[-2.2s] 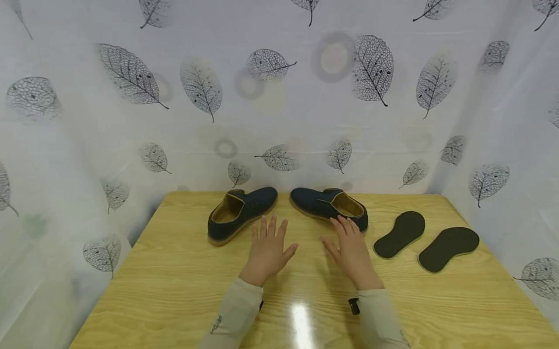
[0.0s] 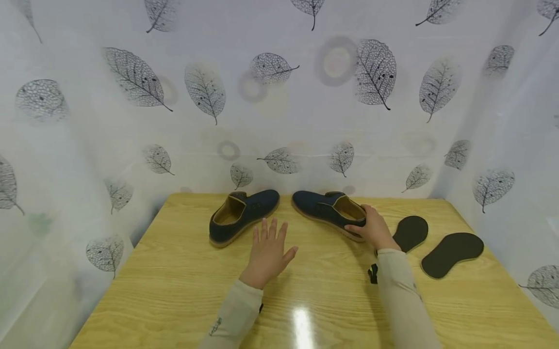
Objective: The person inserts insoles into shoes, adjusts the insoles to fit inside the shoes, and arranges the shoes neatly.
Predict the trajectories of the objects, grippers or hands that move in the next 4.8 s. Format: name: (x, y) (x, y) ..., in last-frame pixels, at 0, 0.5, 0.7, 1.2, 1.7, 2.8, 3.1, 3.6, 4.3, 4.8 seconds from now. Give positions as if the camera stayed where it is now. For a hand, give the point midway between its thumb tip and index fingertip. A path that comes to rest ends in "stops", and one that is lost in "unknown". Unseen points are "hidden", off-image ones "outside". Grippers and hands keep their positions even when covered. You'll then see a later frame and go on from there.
navy blue shoe: (329, 211) (329, 211) (329, 212) (325, 216) (322, 219) (320, 226) (320, 228) (320, 232) (320, 235) (322, 242)
right hand: (353, 216) (352, 218) (350, 220) (344, 229) (337, 239) (328, 251) (326, 253) (324, 258) (321, 262) (330, 272)

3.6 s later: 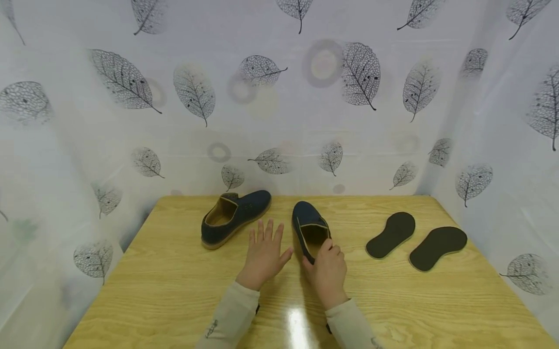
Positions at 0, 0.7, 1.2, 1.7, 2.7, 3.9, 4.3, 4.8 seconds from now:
right hand: (315, 255) (313, 259) (322, 268) (352, 267) unknown

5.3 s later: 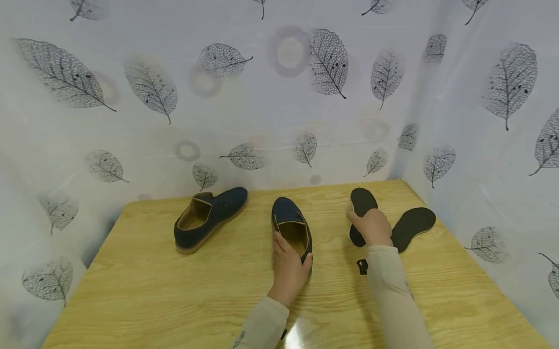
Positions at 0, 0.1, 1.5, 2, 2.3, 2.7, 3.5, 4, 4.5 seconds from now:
navy blue shoe: (291, 228) (291, 228) (294, 245) (290, 249) (290, 249) (290, 249) (290, 249) (284, 239) (283, 232)
black insole: (363, 210) (361, 209) (297, 225) (289, 221) (287, 226) (283, 229) (300, 219) (311, 249) (307, 268)
left hand: (292, 243) (292, 243) (293, 244) (262, 227) (273, 228) (276, 231) (275, 218) (274, 231) (280, 242)
right hand: (355, 222) (355, 221) (314, 240) (313, 232) (308, 232) (294, 228) (307, 225) (314, 241) (308, 259)

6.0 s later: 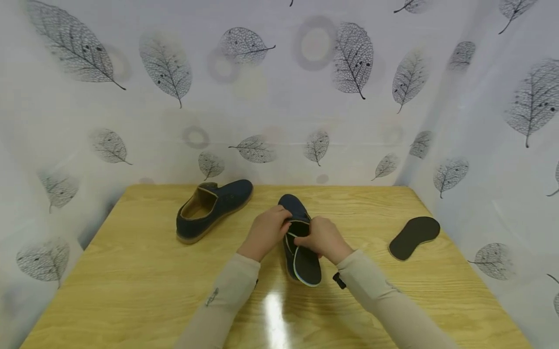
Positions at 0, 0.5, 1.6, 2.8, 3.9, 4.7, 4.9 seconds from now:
navy blue shoe: (297, 227) (297, 226) (296, 233) (294, 234) (295, 234) (300, 239) (301, 239)
black insole: (305, 258) (304, 267) (300, 246) (294, 237) (295, 241) (301, 241) (301, 241)
right hand: (300, 244) (297, 251) (303, 261) (296, 241) (297, 249) (308, 222) (309, 222)

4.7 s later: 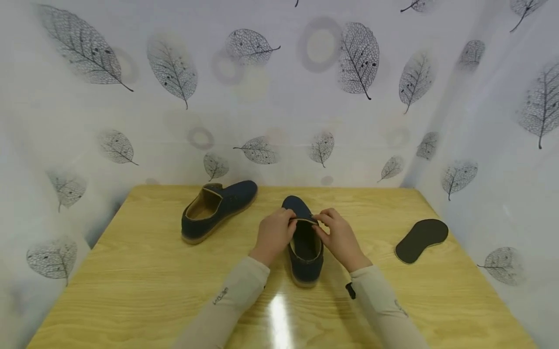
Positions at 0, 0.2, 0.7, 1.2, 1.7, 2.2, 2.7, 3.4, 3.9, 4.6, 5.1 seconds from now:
navy blue shoe: (304, 240) (305, 241) (308, 240) (313, 240) (327, 237) stops
navy blue shoe: (217, 210) (217, 210) (217, 210) (217, 210) (217, 210) (217, 210) (217, 210) (217, 209) (218, 211) (226, 217) (239, 224)
black insole: (305, 242) (305, 242) (306, 244) (312, 243) (326, 239) (327, 239) hidden hidden hidden hidden (329, 239)
left hand: (296, 221) (297, 223) (292, 222) (297, 223) (310, 219) (311, 224) (282, 220) (194, 203) (188, 214) (202, 225) (218, 231)
right hand: (312, 224) (313, 223) (317, 224) (323, 226) (335, 222) (336, 221) (301, 224) (292, 228) (306, 224) (315, 222) (320, 220)

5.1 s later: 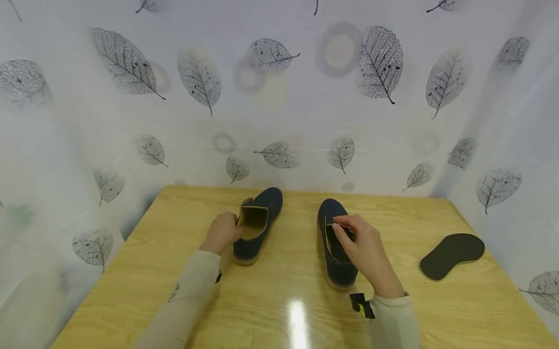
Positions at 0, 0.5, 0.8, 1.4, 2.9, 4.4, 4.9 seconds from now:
navy blue shoe: (257, 225) (269, 231) (274, 234) (283, 236) stops
black insole: (451, 254) (451, 254) (451, 254) (451, 254) hidden (457, 244) (429, 233)
left hand: (236, 230) (250, 238) (256, 241) (268, 245) (270, 238) (261, 232) (262, 226)
right hand: (333, 226) (337, 223) (339, 223) (348, 221) unknown

